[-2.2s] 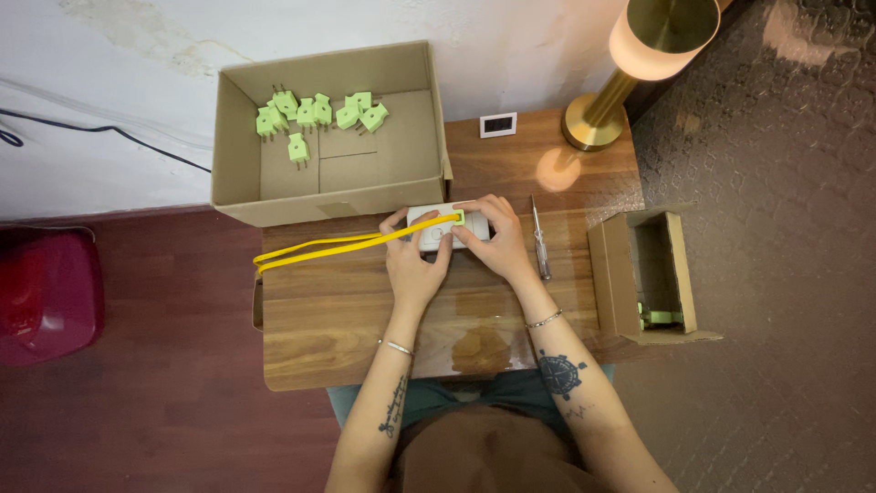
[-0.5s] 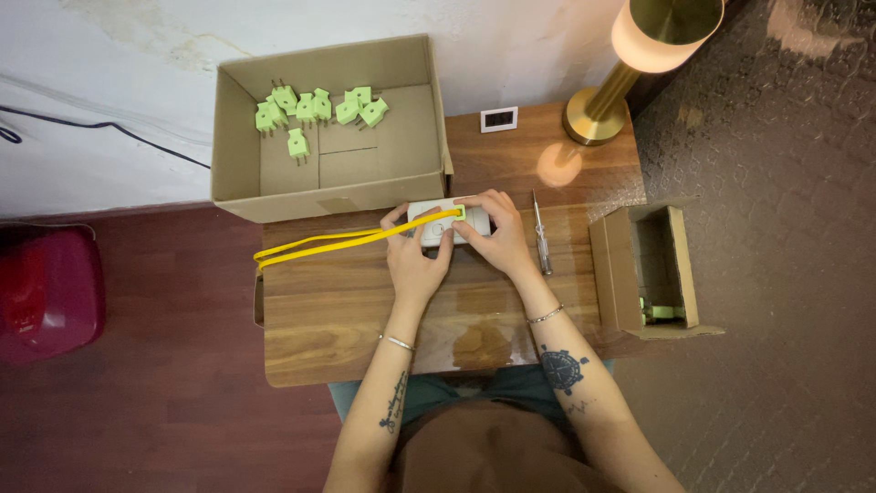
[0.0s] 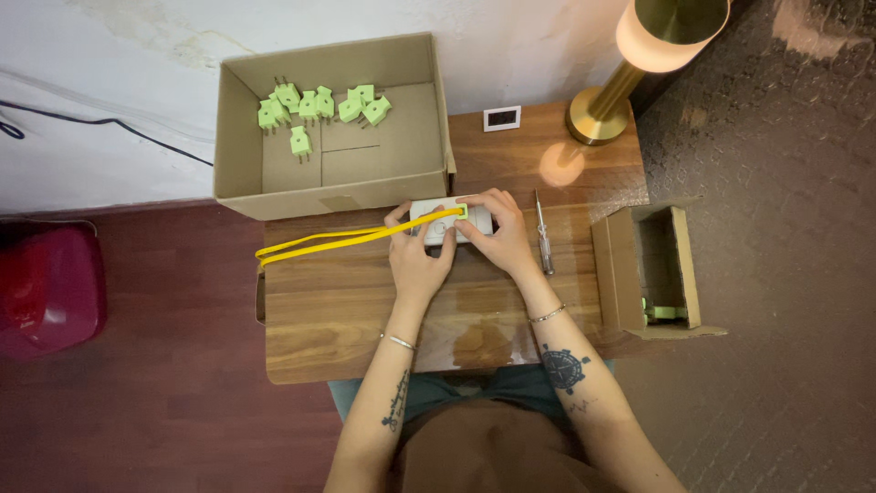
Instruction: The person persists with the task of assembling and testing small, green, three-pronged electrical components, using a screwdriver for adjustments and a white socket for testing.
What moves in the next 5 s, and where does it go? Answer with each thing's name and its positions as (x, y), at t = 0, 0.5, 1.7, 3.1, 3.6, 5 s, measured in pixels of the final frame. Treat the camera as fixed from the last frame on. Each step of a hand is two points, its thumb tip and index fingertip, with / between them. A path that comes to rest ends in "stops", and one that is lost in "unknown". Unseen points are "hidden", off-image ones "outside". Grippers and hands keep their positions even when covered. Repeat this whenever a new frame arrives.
left hand: (453, 230)/(441, 210) (452, 229)/(445, 211) (436, 220)/(428, 202) (441, 223)/(417, 207) (448, 223)/(420, 208) (461, 233)/(434, 201)

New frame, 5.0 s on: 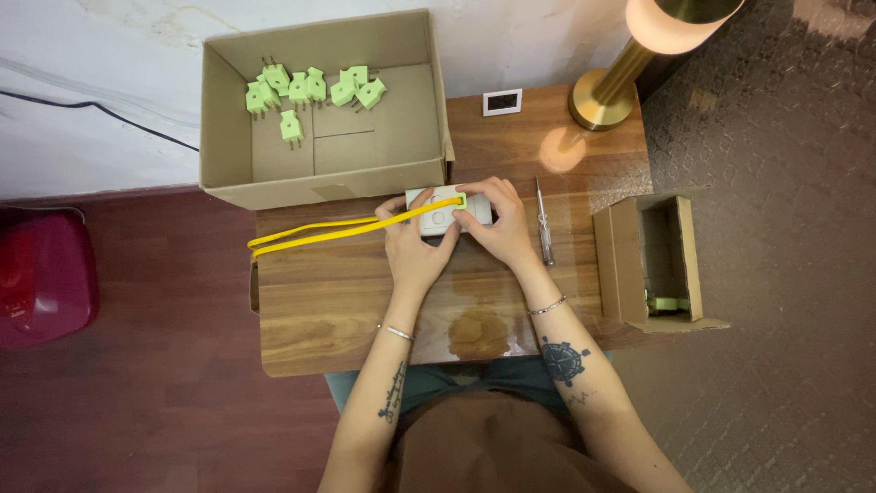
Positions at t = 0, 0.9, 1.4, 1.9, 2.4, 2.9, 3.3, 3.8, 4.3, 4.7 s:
left hand: (460, 223)/(432, 190) (457, 227)/(431, 191) (459, 226)/(432, 189) (457, 224)/(432, 190) (459, 225)/(433, 189) (461, 223)/(432, 188) (463, 223)/(433, 188) (463, 222)/(433, 188) (461, 222)/(433, 189) (451, 226)/(437, 212)

